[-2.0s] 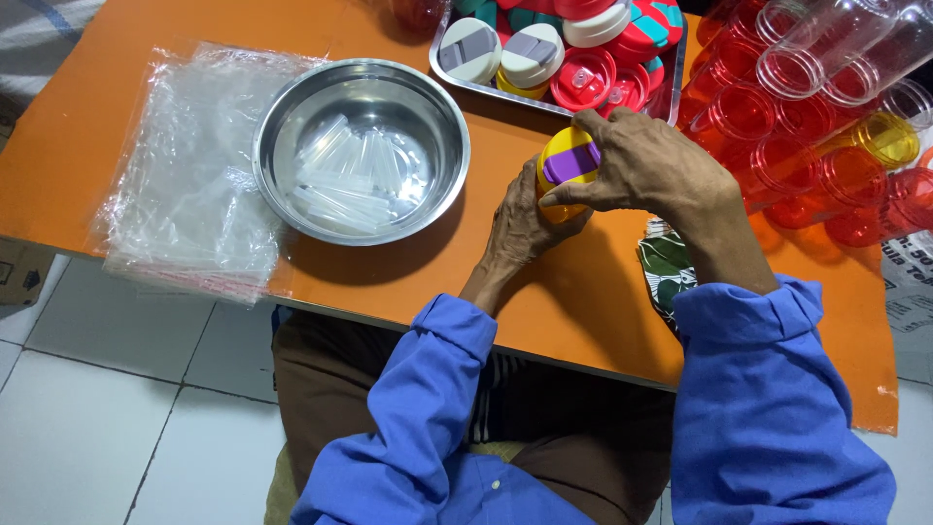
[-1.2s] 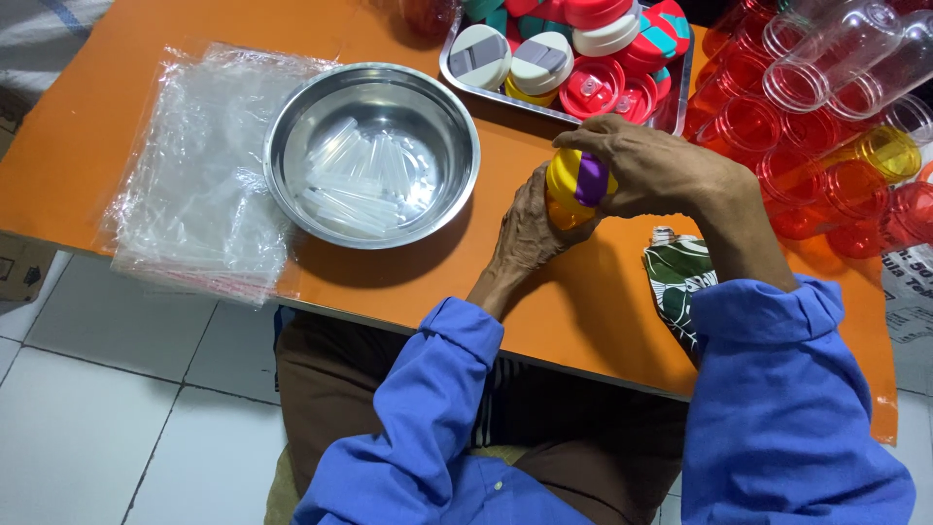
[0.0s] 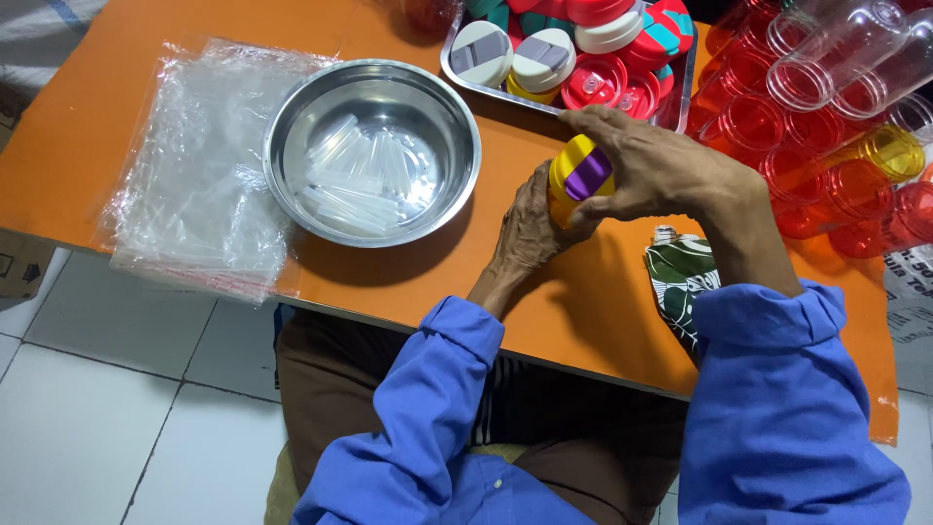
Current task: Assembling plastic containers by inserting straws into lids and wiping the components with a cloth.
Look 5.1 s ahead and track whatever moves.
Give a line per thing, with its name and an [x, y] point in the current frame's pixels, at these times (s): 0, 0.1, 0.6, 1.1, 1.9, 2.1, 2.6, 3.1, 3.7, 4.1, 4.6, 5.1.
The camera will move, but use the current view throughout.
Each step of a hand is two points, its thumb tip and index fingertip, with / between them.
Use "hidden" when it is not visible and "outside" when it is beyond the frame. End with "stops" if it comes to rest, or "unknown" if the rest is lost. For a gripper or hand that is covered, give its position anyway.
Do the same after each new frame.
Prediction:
right hand: [566, 217]/[565, 116] [585, 215]/[559, 140] [555, 198]/[586, 142] [535, 162]/[616, 163] [541, 185]/[617, 151] [558, 159]/[608, 115] [579, 220]/[579, 133] [556, 190]/[618, 153] [572, 216]/[574, 140] [557, 201]/[597, 150] [591, 245]/[572, 136] [564, 222]/[614, 151]

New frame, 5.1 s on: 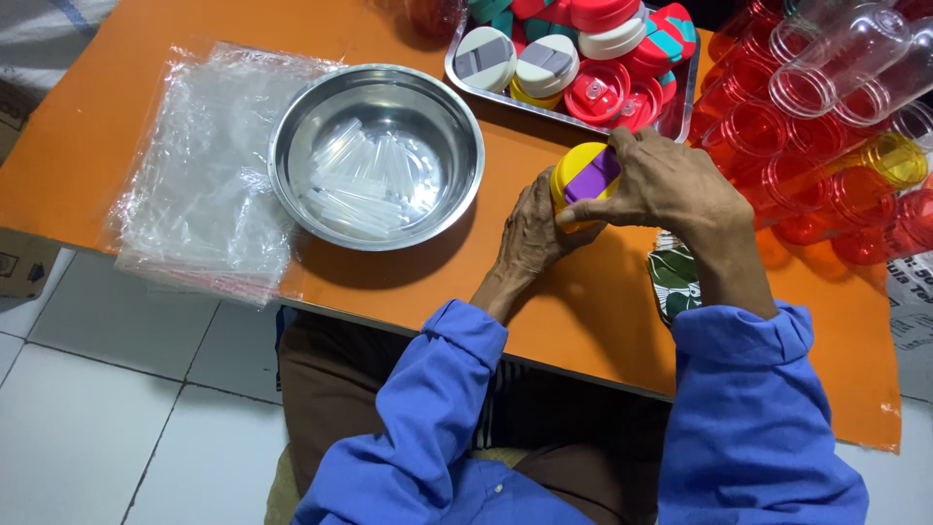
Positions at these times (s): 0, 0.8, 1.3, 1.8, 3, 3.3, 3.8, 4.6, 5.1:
yellow lid with purple flap: [590, 175] [592, 178] [590, 177] [591, 179] [615, 166] [632, 161] [632, 160] [612, 161] [612, 161]
translucent yellow bottle: [570, 214] [572, 216] [570, 217] [570, 216] [587, 197] [604, 194] [600, 195] [574, 193] [574, 193]
left hand: [598, 217]/[564, 177] [603, 216]/[561, 180] [605, 213]/[559, 182] [586, 221]/[558, 178] [563, 236]/[565, 170] [572, 233]/[577, 179] [577, 230]/[576, 192] [382, 289]/[391, 272] [242, 207]/[201, 172]
right hand: [564, 226]/[614, 156] [585, 224]/[576, 138] [581, 228]/[574, 137] [574, 233]/[607, 119] [566, 209]/[614, 181] [576, 194]/[632, 172] [569, 205]/[636, 181] [394, 309]/[387, 291] [240, 306]/[230, 257]

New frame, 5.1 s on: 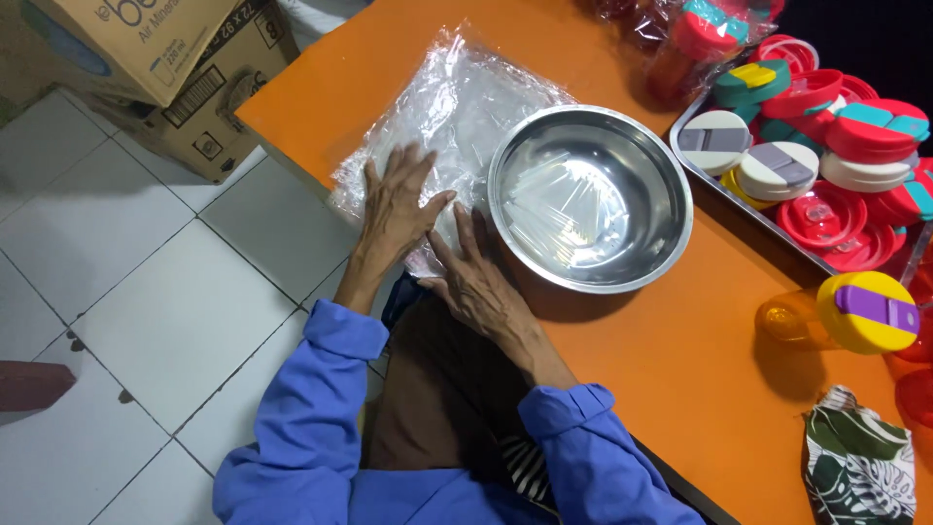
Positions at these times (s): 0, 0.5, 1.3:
clear plastic bag: [445, 143] [446, 144] [406, 71]
left hand: [455, 194]/[435, 151] [417, 156]/[424, 148] [386, 112]/[423, 103]
right hand: [419, 280]/[429, 234] [422, 280]/[449, 215] [443, 303]/[447, 262]

